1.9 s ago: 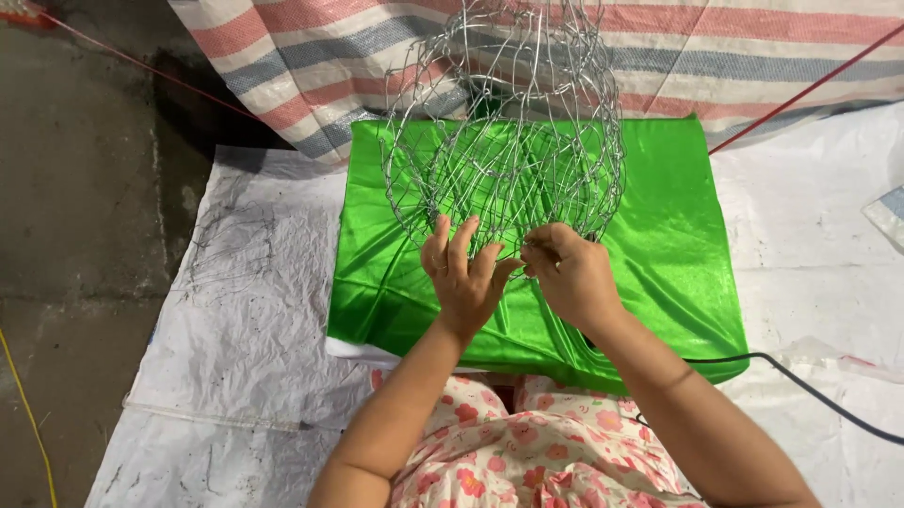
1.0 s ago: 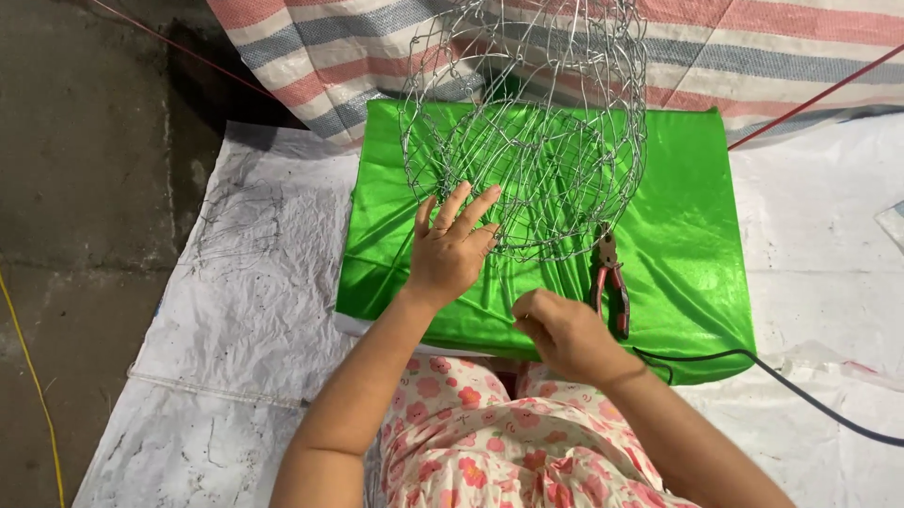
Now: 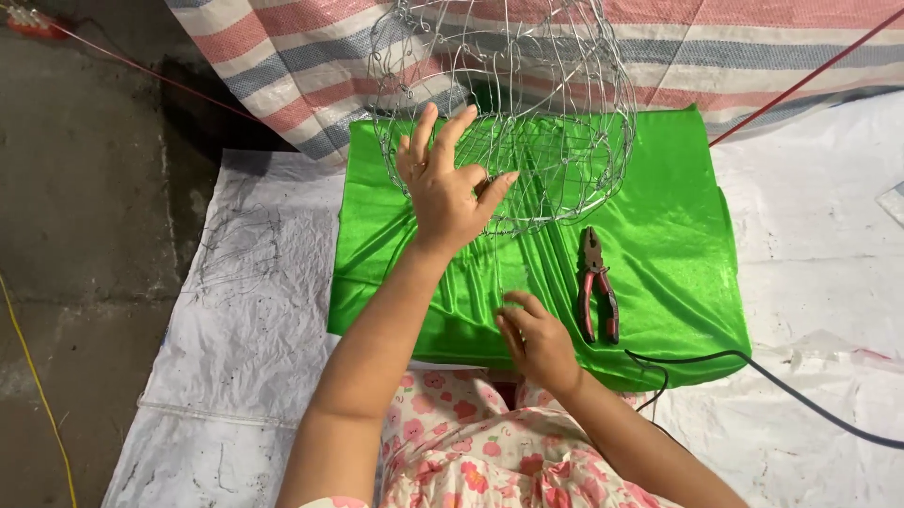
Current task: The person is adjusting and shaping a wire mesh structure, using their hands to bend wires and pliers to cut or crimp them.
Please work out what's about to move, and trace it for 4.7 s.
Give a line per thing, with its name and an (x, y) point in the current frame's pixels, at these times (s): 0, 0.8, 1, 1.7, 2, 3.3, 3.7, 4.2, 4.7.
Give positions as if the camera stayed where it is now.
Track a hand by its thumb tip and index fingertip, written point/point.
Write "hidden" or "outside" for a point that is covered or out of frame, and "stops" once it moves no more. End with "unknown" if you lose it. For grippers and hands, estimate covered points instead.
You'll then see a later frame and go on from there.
thin silver tie wire: (500, 282) (523, 234) (526, 233) (514, 219) (508, 220) (520, 226) (519, 230) (516, 259) (491, 271)
left hand: (518, 166)/(484, 186) (524, 116)/(489, 146) (526, 120)/(491, 147) (524, 130)/(491, 154) (525, 138)/(491, 161) (519, 150)/(491, 171) (516, 160)/(485, 177) (516, 158)/(488, 173) (501, 190)/(479, 170)
right hand: (502, 315)/(501, 313) (519, 280)/(533, 243) (521, 261)/(535, 225) (509, 255)/(524, 212) (508, 254)/(516, 220) (535, 227)/(519, 225) (527, 235)/(522, 231) (520, 266)/(514, 263) (493, 280)/(502, 280)

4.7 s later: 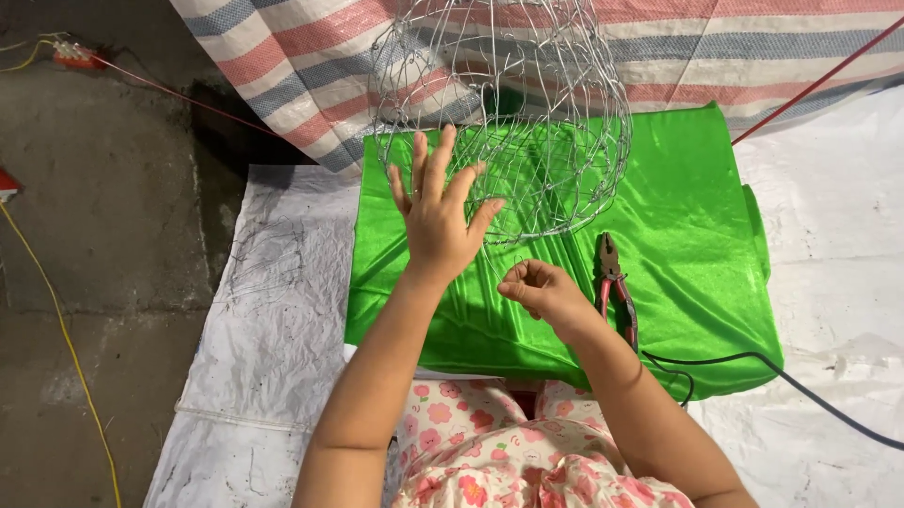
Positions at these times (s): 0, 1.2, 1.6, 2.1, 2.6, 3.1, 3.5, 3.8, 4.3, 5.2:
silver wire mesh basket: (500, 110) (500, 126) (504, 116) (509, 113) (507, 115) (497, 140) stops
thin silver tie wire: (499, 275) (513, 280) (534, 265) (540, 274) (521, 278) (516, 290) (509, 290) (507, 287) (500, 285) (493, 273)
left hand: (502, 195)/(481, 176) (494, 268)/(494, 258) (513, 264)/(506, 239) (540, 263)/(510, 232) (512, 265)/(489, 239) (493, 283)/(489, 270) (498, 282)/(492, 268) (499, 285)/(495, 266) (500, 290)/(496, 275) (479, 269)/(454, 248)
right hand: (500, 284)/(511, 284) (524, 301)/(532, 289) (558, 278)/(545, 259) (537, 299)/(542, 263) (541, 291)/(522, 278) (535, 296)/(538, 274) (531, 285)/(528, 285) (521, 284)/(524, 282) (504, 286)/(504, 287) (492, 285)/(491, 276)

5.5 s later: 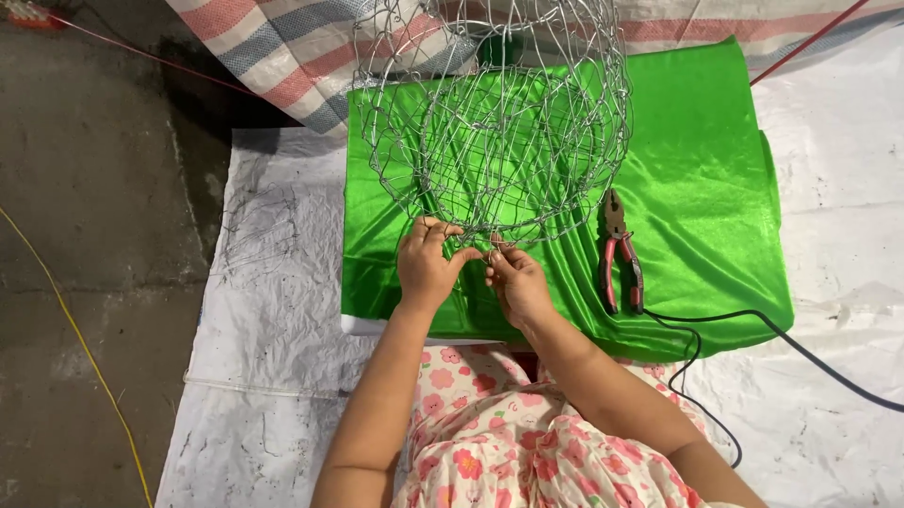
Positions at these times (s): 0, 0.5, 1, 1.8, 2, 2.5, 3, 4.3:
left hand: (481, 250)/(458, 231) (483, 250)/(458, 234) (482, 252)/(468, 238) (490, 251)/(473, 241) (488, 246)/(471, 237) (498, 248)/(469, 233) (500, 244)/(469, 230) (489, 243)/(469, 255)
right hand: (495, 253)/(494, 246) (508, 255)/(502, 252) (493, 243)/(489, 242) (501, 239)/(502, 217) (500, 264)/(507, 239) (516, 247)/(504, 231) (489, 229)/(506, 211) (492, 241)/(492, 251)

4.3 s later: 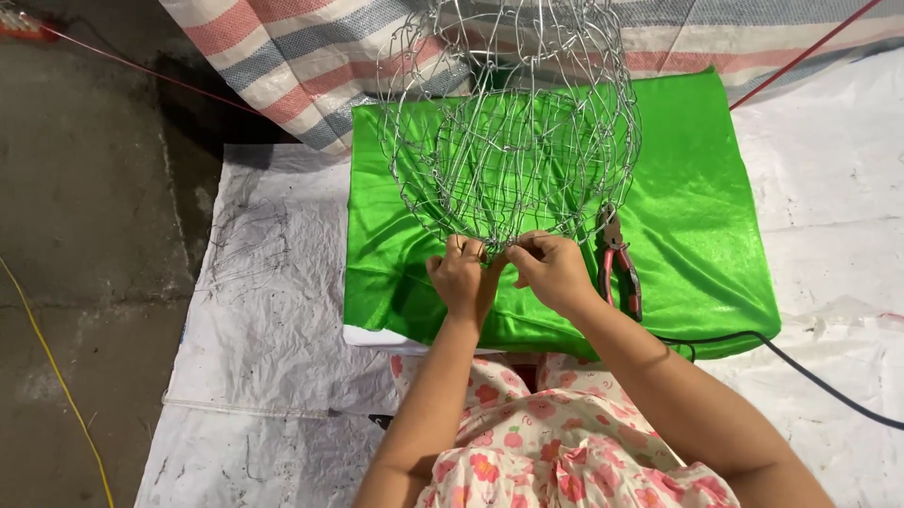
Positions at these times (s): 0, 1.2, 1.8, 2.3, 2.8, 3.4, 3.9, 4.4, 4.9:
silver wire mesh basket: (508, 116) (535, 114) (538, 116) (547, 122) (542, 124) (541, 119) (541, 138) (525, 169) (525, 169)
thin silver tie wire: (508, 246) (521, 243) (521, 251) (518, 263) (519, 276) (504, 275) (506, 321) (488, 349) (461, 357)
left hand: (504, 250)/(485, 262) (507, 257)/(484, 249) (509, 257)/(483, 249) (512, 254)/(480, 249) (507, 255)/(475, 253) (509, 220)/(474, 240) (516, 249)/(480, 258) (426, 303)/(389, 275) (467, 327)/(467, 323)
right hand: (511, 246)/(511, 257) (528, 240)/(524, 242) (521, 252)/(523, 251) (526, 270)/(528, 269) (532, 283)/(540, 283) (523, 288)/(526, 286) (526, 322)/(520, 324) (505, 351)/(504, 354) (490, 362)/(481, 354)

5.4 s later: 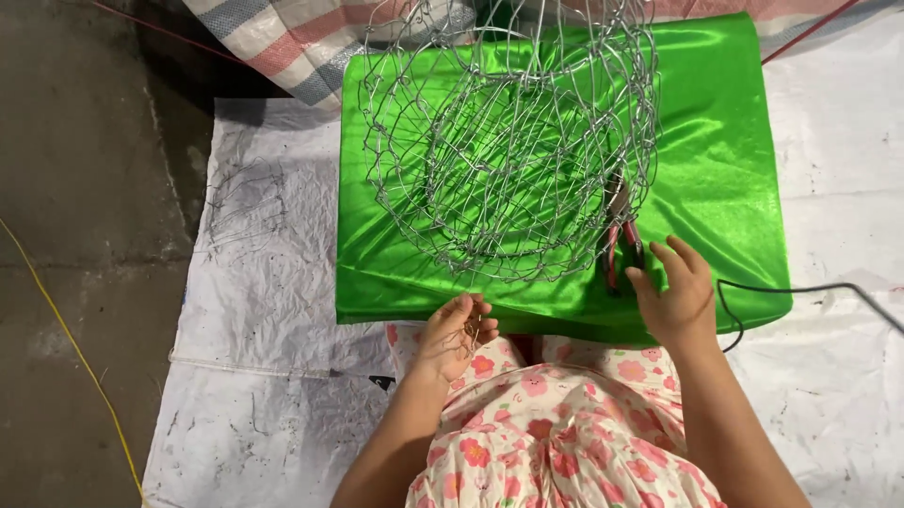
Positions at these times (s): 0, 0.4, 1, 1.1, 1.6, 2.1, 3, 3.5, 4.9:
silver wire mesh basket: (510, 134) (510, 134) (510, 134) (510, 134) (510, 134) (510, 134) (510, 134) (510, 134) (518, 108)
red and black pliers: (620, 229) (613, 230) (644, 317) (628, 356) (511, 343) (501, 329) (475, 331) (482, 336) (556, 326)
thin silver tie wire: (466, 333) (484, 313) (457, 322) (454, 314) (444, 311) (441, 301) (425, 294) (425, 297) (421, 273)
left hand: (467, 296)/(478, 297) (478, 284)/(488, 287) (447, 307)/(449, 288) (440, 310)/(448, 284) (453, 314)/(451, 313) (450, 298)/(457, 306) (444, 291)/(454, 312) (452, 296)/(459, 312) (461, 260)/(457, 256)
right hand: (623, 274)/(646, 248) (605, 252)/(630, 228) (639, 356)/(634, 335) (622, 389)/(617, 383) (511, 365)/(506, 349) (506, 341)/(500, 335) (487, 335)/(473, 332) (484, 335)/(477, 338) (577, 334)/(561, 320)

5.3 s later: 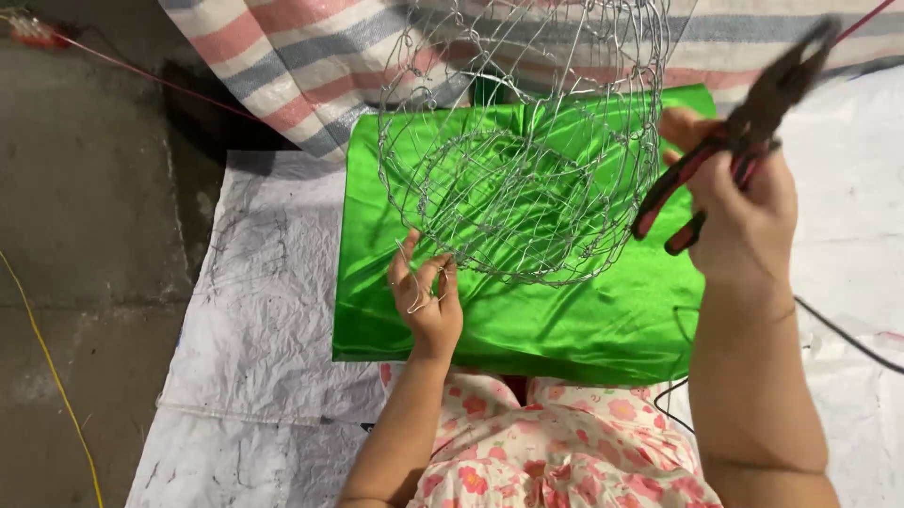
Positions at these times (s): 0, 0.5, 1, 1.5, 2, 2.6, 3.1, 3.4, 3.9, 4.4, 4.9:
silver wire mesh basket: (525, 138) (528, 96) (538, 58) (555, 116) (579, 86) (507, 115) (460, 134) (425, 136) (384, 155) (459, 170) (571, 153)
red and black pliers: (737, 138) (691, 88) (773, 118) (743, 200) (825, 228) (814, 214) (605, 224) (628, 171) (622, 107) (698, 149) (689, 279)
thin silver tie wire: (420, 292) (416, 260) (385, 230) (382, 205) (367, 255) (302, 248) (279, 245) hidden hidden hidden hidden
left hand: (458, 268)/(452, 261) (448, 231)/(444, 220) (385, 203)/(404, 200) (410, 186)/(437, 183) (388, 214)/(418, 233) (292, 227)/(335, 213) (284, 225)/(319, 220) (261, 227)/(284, 215) (249, 257)/(261, 241) (229, 204)/(269, 193) (472, 121)/(449, 130)
right hand: (709, 174)/(691, 149) (676, 110)/(668, 88) (754, 146)/(726, 115) (763, 215)/(721, 190) (807, 247)/(790, 218) (809, 230)/(777, 207) (609, 197)/(594, 194) (609, 164)/(606, 154) (610, 112)/(613, 104) (682, 149)/(693, 132) (676, 283)/(679, 258)

